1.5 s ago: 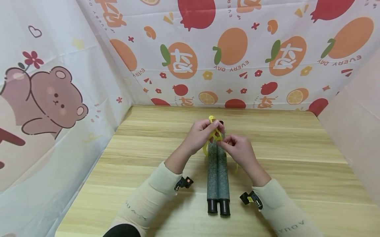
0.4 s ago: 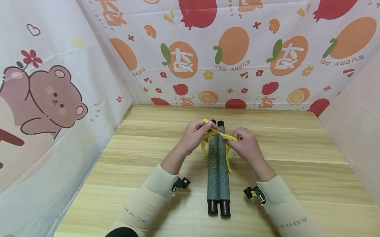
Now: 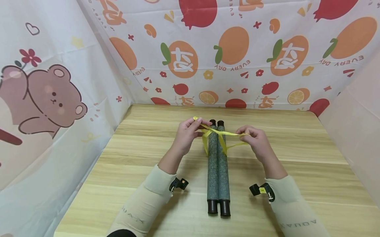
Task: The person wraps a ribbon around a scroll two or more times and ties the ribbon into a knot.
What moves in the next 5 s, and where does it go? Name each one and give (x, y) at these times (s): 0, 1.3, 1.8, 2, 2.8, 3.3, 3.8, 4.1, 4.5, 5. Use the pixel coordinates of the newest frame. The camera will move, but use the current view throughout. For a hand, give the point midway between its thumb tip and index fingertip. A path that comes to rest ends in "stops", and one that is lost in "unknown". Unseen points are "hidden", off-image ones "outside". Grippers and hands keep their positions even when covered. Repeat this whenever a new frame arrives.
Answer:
yellow ribbon: (218, 134) (221, 149) (221, 154) stops
left hand: (196, 121) (173, 123) (189, 136) (191, 144) (192, 156) (190, 156) (189, 157) (189, 158) (190, 151) (181, 140)
right hand: (235, 140) (250, 138) (239, 147) (234, 153) (233, 153) (234, 153) (235, 155) (235, 156) (236, 154) (247, 147)

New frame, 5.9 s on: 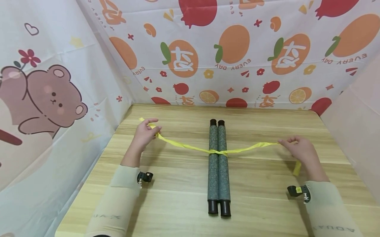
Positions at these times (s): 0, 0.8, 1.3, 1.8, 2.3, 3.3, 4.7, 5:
left hand: (149, 123) (139, 126) (166, 135) (188, 149) (194, 159) (198, 153) (204, 146) (205, 145)
right hand: (274, 142) (273, 144) (254, 147) (234, 152) (227, 156) (225, 156) (223, 160) (225, 160)

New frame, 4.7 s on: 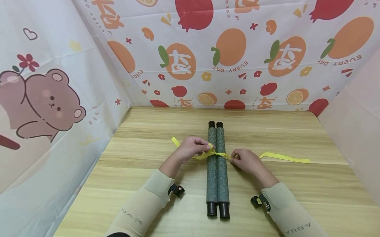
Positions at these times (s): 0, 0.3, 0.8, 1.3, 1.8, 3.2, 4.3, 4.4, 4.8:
left hand: (202, 147) (203, 146) (205, 148) (208, 150) (208, 154) (206, 141) (187, 154) (186, 154) (191, 147)
right hand: (221, 161) (223, 162) (230, 153) (218, 134) (193, 120) (204, 147) stops

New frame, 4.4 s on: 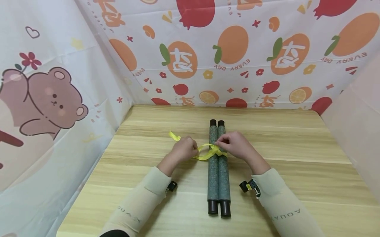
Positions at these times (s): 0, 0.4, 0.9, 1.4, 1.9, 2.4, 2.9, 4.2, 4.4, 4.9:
yellow ribbon: (214, 151) (214, 150) (217, 164) (221, 165) (219, 163) (218, 164) (216, 159) (215, 154) stops
left hand: (188, 152) (192, 145) (212, 161) (206, 157) (209, 148) stops
right hand: (206, 146) (207, 145) (208, 143) (207, 145) (206, 145) (208, 161) (212, 163) (210, 151) (209, 151) (210, 148)

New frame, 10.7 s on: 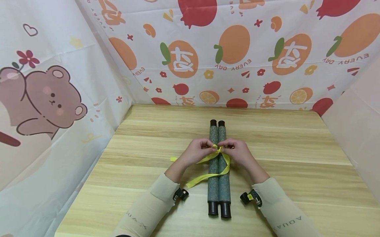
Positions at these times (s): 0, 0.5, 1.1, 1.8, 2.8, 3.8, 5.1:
left hand: (206, 150) (203, 150) (200, 151) (197, 150) (192, 149) (189, 151) (184, 152)
right hand: (210, 148) (213, 147) (218, 148) (221, 147) (225, 150) (226, 147) (232, 152)

